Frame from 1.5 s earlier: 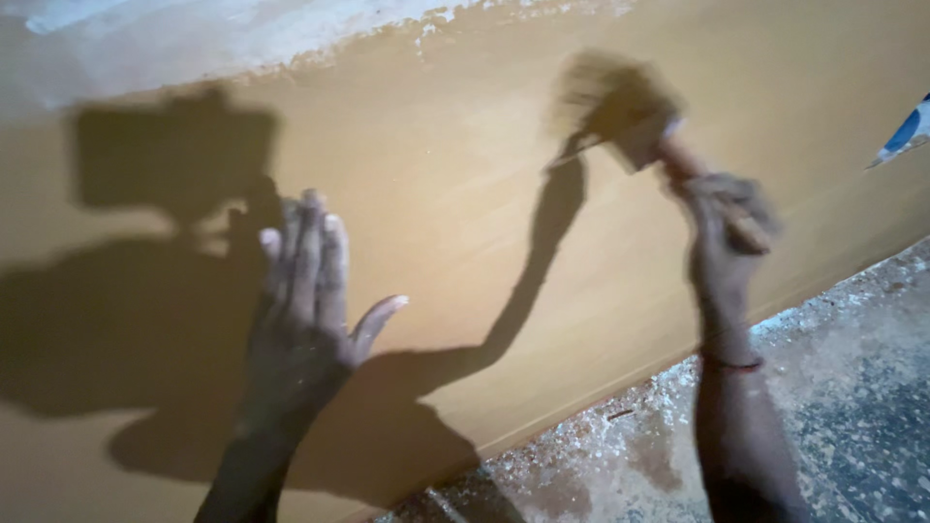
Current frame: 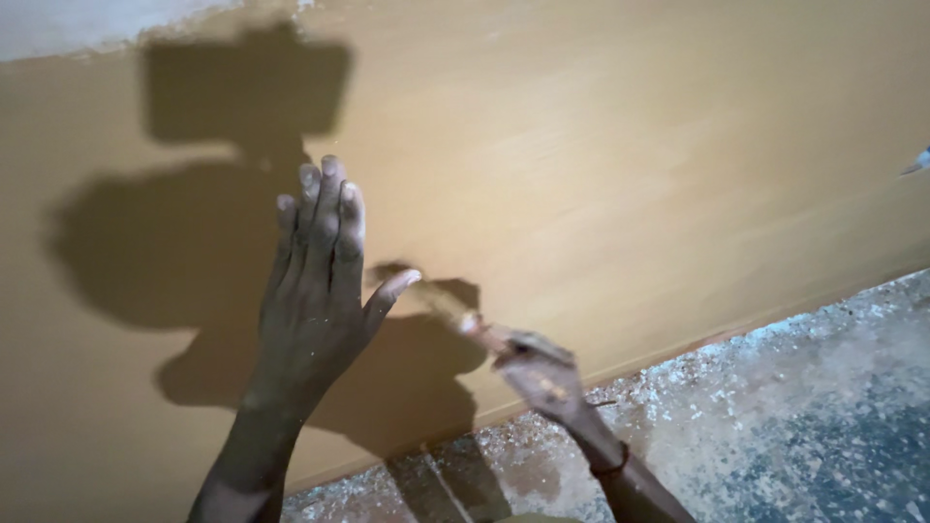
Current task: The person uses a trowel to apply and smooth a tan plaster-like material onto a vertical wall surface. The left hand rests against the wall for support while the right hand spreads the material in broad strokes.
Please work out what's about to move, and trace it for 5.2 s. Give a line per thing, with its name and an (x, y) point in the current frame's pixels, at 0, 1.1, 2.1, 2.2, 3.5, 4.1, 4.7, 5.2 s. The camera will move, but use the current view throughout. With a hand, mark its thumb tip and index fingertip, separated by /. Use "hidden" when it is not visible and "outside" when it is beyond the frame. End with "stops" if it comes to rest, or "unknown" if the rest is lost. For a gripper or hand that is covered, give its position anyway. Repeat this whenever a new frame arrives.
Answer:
wide paintbrush with wooden handle: (474, 325) (551, 265) (680, 161) (784, 151) (528, 281) (751, 224) (701, 230) (568, 316)
left hand: (415, 278)/(348, 186) (433, 304)/(377, 217) (442, 300)/(383, 211) (433, 303)/(376, 215) (429, 280)/(377, 199) (431, 285)/(386, 207) (437, 283)/(394, 202) (447, 283)/(408, 204)
right hand: (533, 393)/(521, 361) (598, 303)/(595, 281) (687, 208)/(684, 208) (779, 195)/(776, 194) (561, 320)/(560, 306) (738, 262)/(740, 262) (714, 259)/(709, 267) (612, 340)/(605, 339)

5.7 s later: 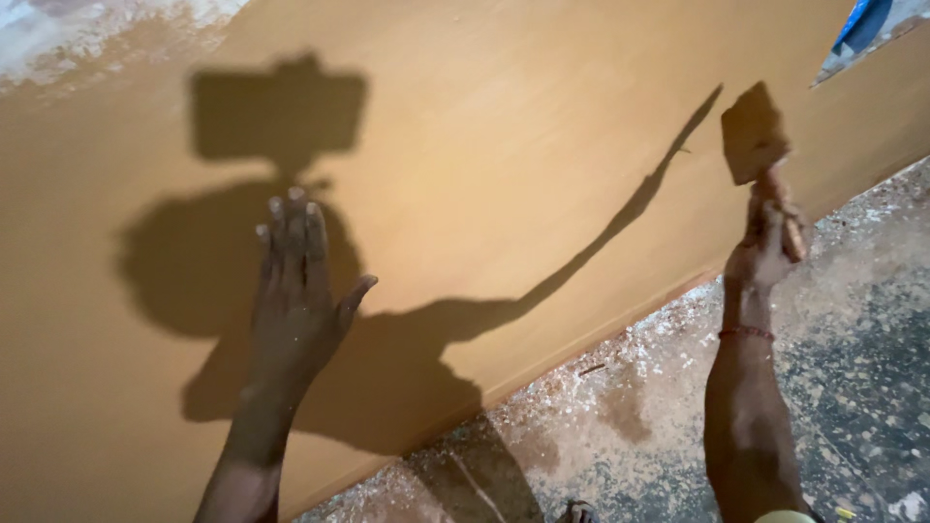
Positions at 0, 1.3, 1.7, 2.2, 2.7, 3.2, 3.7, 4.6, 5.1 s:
wide paintbrush with wooden handle: (766, 170) (690, 168) (497, 295) (847, 116) (480, 316) (889, 67) (461, 311) (614, 147) (683, 173)
left hand: (374, 283)/(310, 207) (379, 285)/(316, 214) (389, 266)/(329, 191) (362, 265)/(292, 187) (374, 255)/(296, 165) (345, 257)/(260, 175) (355, 242)/(260, 150) (310, 263)/(202, 180) (299, 289)/(174, 216)
right hand: (767, 207)/(774, 208) (709, 192)/(707, 196) (555, 301)/(543, 303) (848, 152)/(856, 150) (539, 336)/(536, 332) (879, 117)/(886, 121) (521, 334)/(519, 330) (650, 207)/(645, 200) (708, 233)/(707, 234)

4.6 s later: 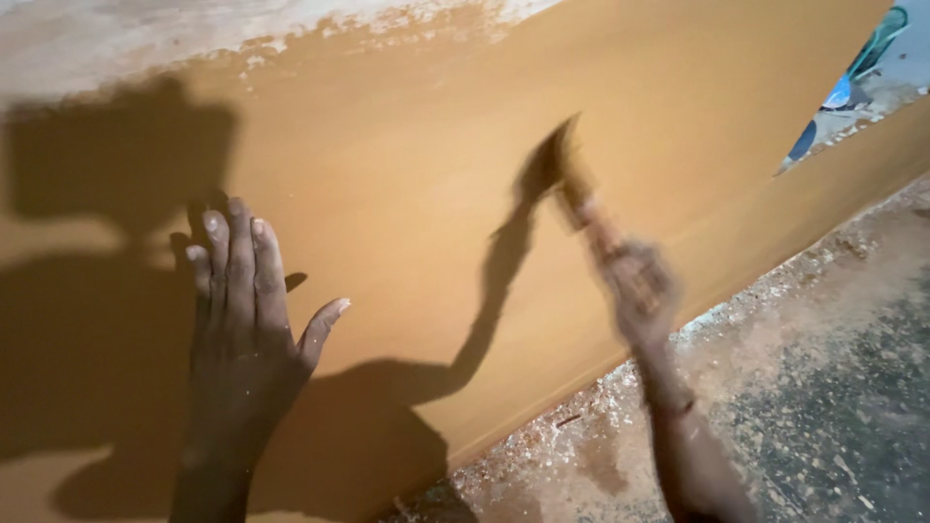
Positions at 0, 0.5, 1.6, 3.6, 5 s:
wide paintbrush with wooden handle: (591, 215) (651, 237) (649, 246) (393, 382) (613, 203)
left hand: (345, 308)/(257, 224) (339, 333)/(243, 255) (372, 342)/(294, 268) (205, 383)/(86, 301) (209, 316)/(68, 224)
right hand: (623, 264)/(619, 258) (674, 284)/(674, 285) (660, 282)/(657, 284) (424, 434)/(415, 427) (617, 249)/(612, 244)

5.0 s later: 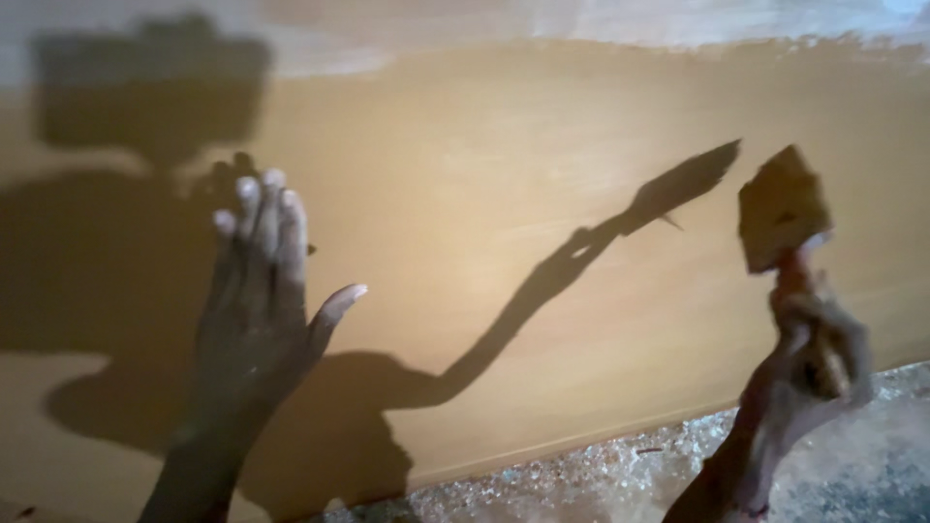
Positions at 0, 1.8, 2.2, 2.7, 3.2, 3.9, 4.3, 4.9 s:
wide paintbrush with wooden handle: (792, 261) (697, 309) (425, 408) (660, 351) (351, 440) (463, 366) (501, 364) (279, 438)
left hand: (370, 300)/(287, 197) (323, 343)/(247, 248) (302, 365)/(248, 283) (259, 390)/(191, 303) (256, 382)/(177, 290) (204, 379)/(116, 286) (212, 373)/(104, 276) (190, 407)/(44, 314)
right hand: (783, 313)/(780, 307) (695, 366)/(689, 371) (460, 454)/(464, 453) (648, 397)/(645, 401) (404, 480)/(398, 477) (477, 423)/(477, 416) (531, 430)/(540, 423) (321, 503)/(316, 506)

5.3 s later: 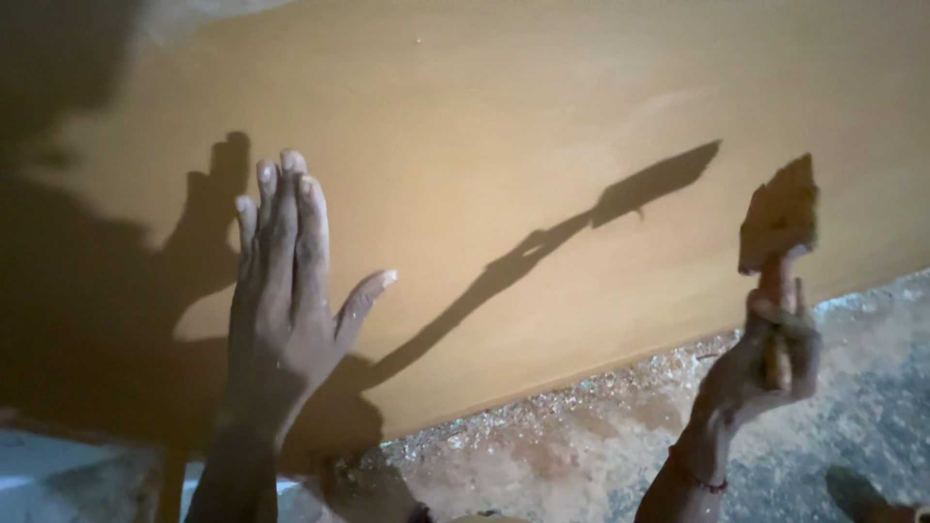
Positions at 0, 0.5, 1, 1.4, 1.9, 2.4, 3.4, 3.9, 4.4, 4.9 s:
wide paintbrush with wooden handle: (777, 261) (384, 298) (675, 173) (265, 233) (273, 212) (245, 158) (250, 160) (690, 136) (190, 306) (169, 300)
left hand: (393, 279)/(305, 181) (325, 317)/(229, 209) (299, 274)/(189, 181) (191, 298)/(80, 218) (14, 301)/outside (39, 285)/outside (133, 275)/outside (210, 265)/(90, 176) (140, 311)/outside (74, 312)/outside
right hand: (751, 309)/(751, 311) (446, 347)/(448, 345) (652, 232)/(652, 232) (317, 296)/(321, 287) (299, 270)/(302, 274) (306, 204)/(298, 195) (325, 226)/(305, 222) (621, 185)/(627, 172) (267, 369)/(254, 346) (227, 348)/(219, 348)

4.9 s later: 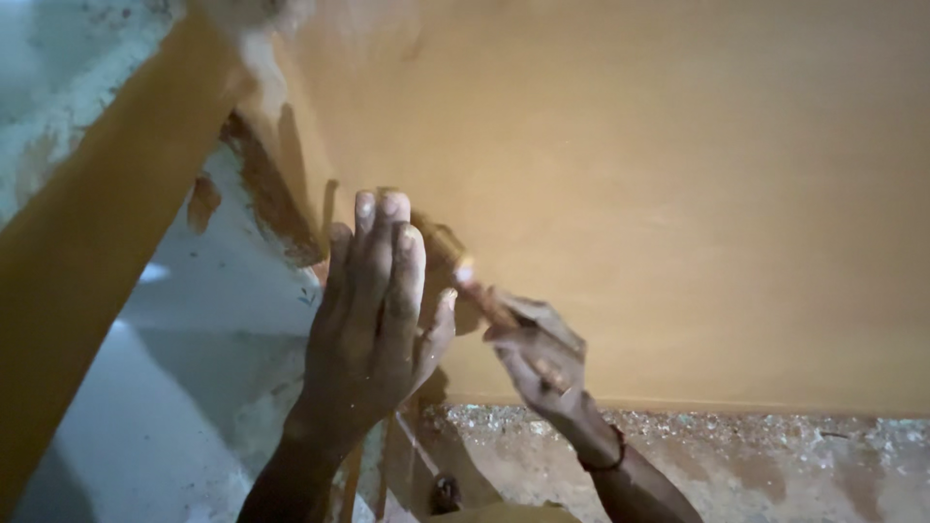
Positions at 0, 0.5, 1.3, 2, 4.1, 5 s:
wide paintbrush with wooden handle: (468, 279) (769, 339) (907, 405) outside (792, 375) outside
left hand: (449, 290)/(400, 231) (410, 307)/(356, 228) (469, 321)/(437, 238) (589, 334)/(592, 241) (756, 345)/(787, 264) (793, 361)/(820, 270)
right hand: (507, 342)/(503, 341) (720, 383)/(734, 366) (862, 434)/(851, 434) outside (865, 521)/(825, 460) outside

